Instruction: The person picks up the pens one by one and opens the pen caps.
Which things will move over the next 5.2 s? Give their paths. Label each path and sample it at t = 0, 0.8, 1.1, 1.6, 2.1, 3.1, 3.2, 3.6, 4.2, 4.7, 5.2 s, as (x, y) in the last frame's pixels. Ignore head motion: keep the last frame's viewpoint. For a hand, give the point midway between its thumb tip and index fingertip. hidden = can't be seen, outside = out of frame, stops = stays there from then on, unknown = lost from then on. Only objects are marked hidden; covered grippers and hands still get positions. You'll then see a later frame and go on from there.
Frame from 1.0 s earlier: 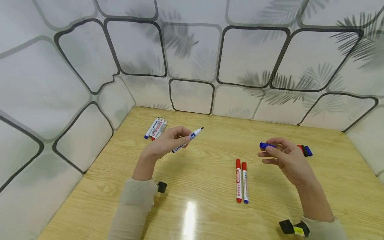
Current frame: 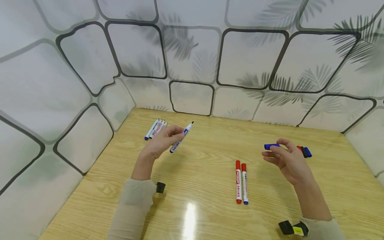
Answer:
white marker with blue end: (182, 137) (163, 130) (153, 126) (144, 125) (145, 125) (151, 129) (151, 129) (149, 129) (149, 128) hidden hidden
blue pen cap: (272, 147) (271, 147) (269, 148) (267, 150) (267, 150) (267, 151) (267, 151) (268, 151) (264, 151) (267, 150) (269, 152)
left hand: (184, 134) (166, 126) (155, 121) (146, 119) (145, 122) (151, 124) (151, 124) (149, 125) (144, 118) (159, 115) (171, 119)
right hand: (273, 144) (274, 146) (271, 147) (268, 148) (269, 149) (269, 149) (270, 149) (270, 149) (265, 151) (268, 149) (268, 149)

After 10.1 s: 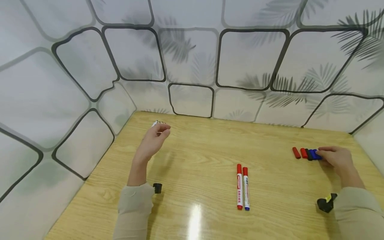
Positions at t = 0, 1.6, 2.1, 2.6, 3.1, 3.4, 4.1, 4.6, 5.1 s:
left hand: (170, 129) (171, 129) (172, 129) (173, 128) (181, 129) (192, 135) (224, 165) (238, 179) (240, 191)

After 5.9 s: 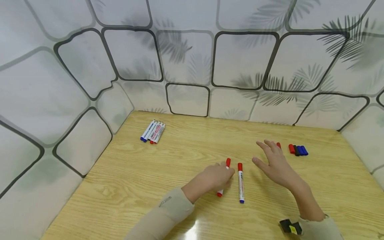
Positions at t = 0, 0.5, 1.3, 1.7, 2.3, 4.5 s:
white marker with red end: (224, 180) (215, 175) (222, 160) (226, 161) (229, 164) (210, 149)
red pen cap: (228, 163) (228, 164) (238, 159) (242, 163) (243, 166) (279, 144)
left hand: (229, 179) (221, 170) (223, 160) (225, 161) (228, 164) (209, 151)
right hand: (255, 150) (254, 151) (242, 156) (238, 162) (238, 168) (274, 147)

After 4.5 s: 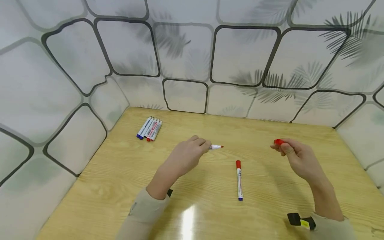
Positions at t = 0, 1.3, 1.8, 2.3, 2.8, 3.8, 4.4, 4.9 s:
white marker with red end: (209, 147) (204, 141) (192, 139) (174, 130) (147, 115) (136, 123) (142, 125) (143, 125)
red pen cap: (279, 142) (261, 152) stops
left hand: (208, 150) (206, 144) (196, 132) (178, 121) (152, 107) (140, 116) (145, 120) (144, 120)
right hand: (274, 146) (257, 154) stops

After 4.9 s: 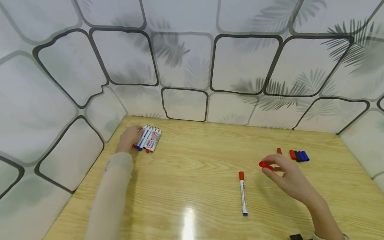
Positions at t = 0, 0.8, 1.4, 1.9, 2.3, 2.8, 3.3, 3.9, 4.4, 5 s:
red pen cap: (266, 165) (266, 166) (266, 166) (267, 166) (269, 166) (269, 165) (271, 164) (282, 160) (295, 157) (312, 156)
left hand: (143, 129) (140, 128) (143, 124) (154, 126) (169, 133) (186, 142) (192, 144) (189, 144) (186, 143) (186, 142)
right hand: (261, 167) (262, 167) (261, 167) (261, 169) (264, 169) (265, 168) (268, 166) (279, 161) (293, 157) (311, 153)

